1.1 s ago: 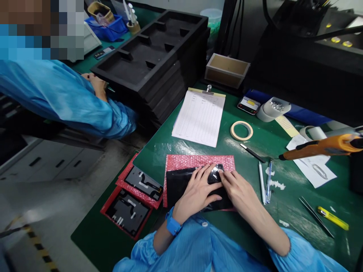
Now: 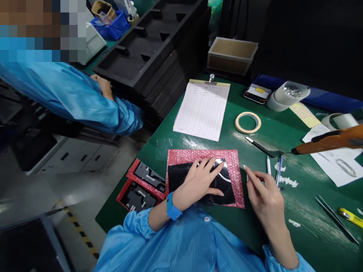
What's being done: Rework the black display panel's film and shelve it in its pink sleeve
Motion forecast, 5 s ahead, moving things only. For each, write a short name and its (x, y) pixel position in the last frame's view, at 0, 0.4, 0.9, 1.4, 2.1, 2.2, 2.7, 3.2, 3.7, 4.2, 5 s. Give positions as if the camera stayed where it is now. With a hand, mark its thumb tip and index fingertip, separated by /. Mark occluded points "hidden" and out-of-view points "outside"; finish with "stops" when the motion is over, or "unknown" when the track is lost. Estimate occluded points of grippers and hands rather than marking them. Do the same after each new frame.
white wiping cloth: (246, 172) (247, 174) (248, 174) (248, 173) (250, 175) (250, 176) (248, 176) (247, 177) (247, 177) (246, 178) (224, 169)
left hand: (224, 195)/(222, 163) (223, 195)/(221, 163) (223, 194)/(220, 163) (222, 196)/(220, 163) (223, 195)/(220, 163) (224, 195)/(220, 163) (227, 195)/(220, 162) (230, 194)/(221, 162) (231, 196)/(221, 161) (230, 194)/(220, 162) (228, 191)/(219, 165)
right hand: (249, 178)/(245, 163) (251, 179)/(246, 164) (251, 179)/(246, 165) (252, 179)/(248, 165) (253, 180)/(250, 165) (253, 180)/(250, 166) (252, 181)/(249, 167) (251, 182)/(248, 169) (250, 182)/(245, 170) (250, 183)/(243, 171) (229, 178)/(222, 169)

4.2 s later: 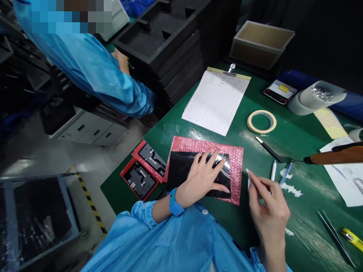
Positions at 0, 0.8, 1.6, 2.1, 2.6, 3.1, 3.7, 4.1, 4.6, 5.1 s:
white wiping cloth: (248, 178) (226, 165) (227, 158) (227, 157) hidden hidden (226, 162) (226, 161) (226, 161) (226, 158)
right hand: (251, 183)/(247, 169) (230, 174)/(225, 164) (228, 167)/(224, 161) (230, 165)/(226, 159) (230, 165)/(226, 157) (230, 166)/(226, 157) (229, 171)/(224, 163) (230, 169)/(225, 162) (228, 168)/(224, 161) (229, 166)/(225, 161)

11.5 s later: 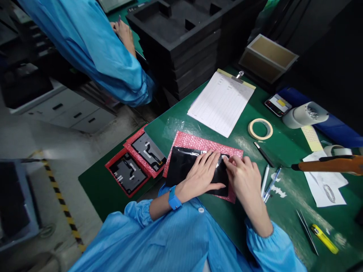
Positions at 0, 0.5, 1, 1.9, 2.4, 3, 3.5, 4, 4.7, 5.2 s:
white wiping cloth: (225, 157) (238, 155) (244, 159) (257, 169) stops
left hand: (226, 186)/(220, 154) (227, 186)/(220, 154) (227, 180)/(223, 155) (172, 170)/(170, 167) (172, 176)/(168, 171) (171, 173)/(166, 170) (170, 175)/(165, 171) (172, 177)/(168, 170) stops
right hand: (229, 166)/(223, 161) (238, 162)/(234, 157) (253, 159)/(250, 151) (239, 183)/(241, 175) (241, 203)/(244, 189) (236, 219)/(255, 216) (231, 218)/(249, 217) (232, 203)/(247, 199) (228, 213)/(245, 220) (226, 216)/(241, 224)

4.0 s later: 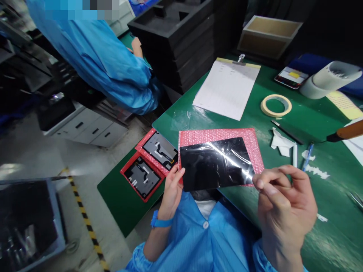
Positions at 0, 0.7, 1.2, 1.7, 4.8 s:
black display panel: (216, 163) (215, 164) (215, 164) (215, 164) (268, 163)
pink bubble-wrap sleeve: (221, 157) (219, 158) (220, 158) (220, 158) (222, 170)
left hand: (186, 167)/(181, 163) (186, 167)/(181, 163) (187, 167)/(182, 162) (186, 166)/(182, 163) (189, 170)/(188, 164)
right hand: (262, 178)/(280, 169) (259, 187)/(286, 185) (258, 190)/(282, 192) (256, 178)/(260, 173) (248, 170)/(260, 148)

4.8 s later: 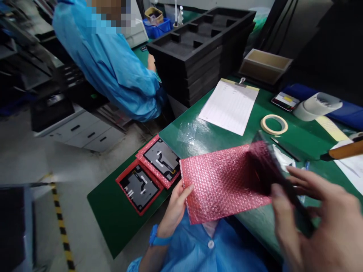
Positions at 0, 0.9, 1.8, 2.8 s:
black display panel: (278, 181) (227, 176) (245, 175) (331, 193)
right hand: (262, 188)/(268, 166) (238, 186)/(253, 173) (274, 178)/(280, 179) (287, 190)/(275, 189)

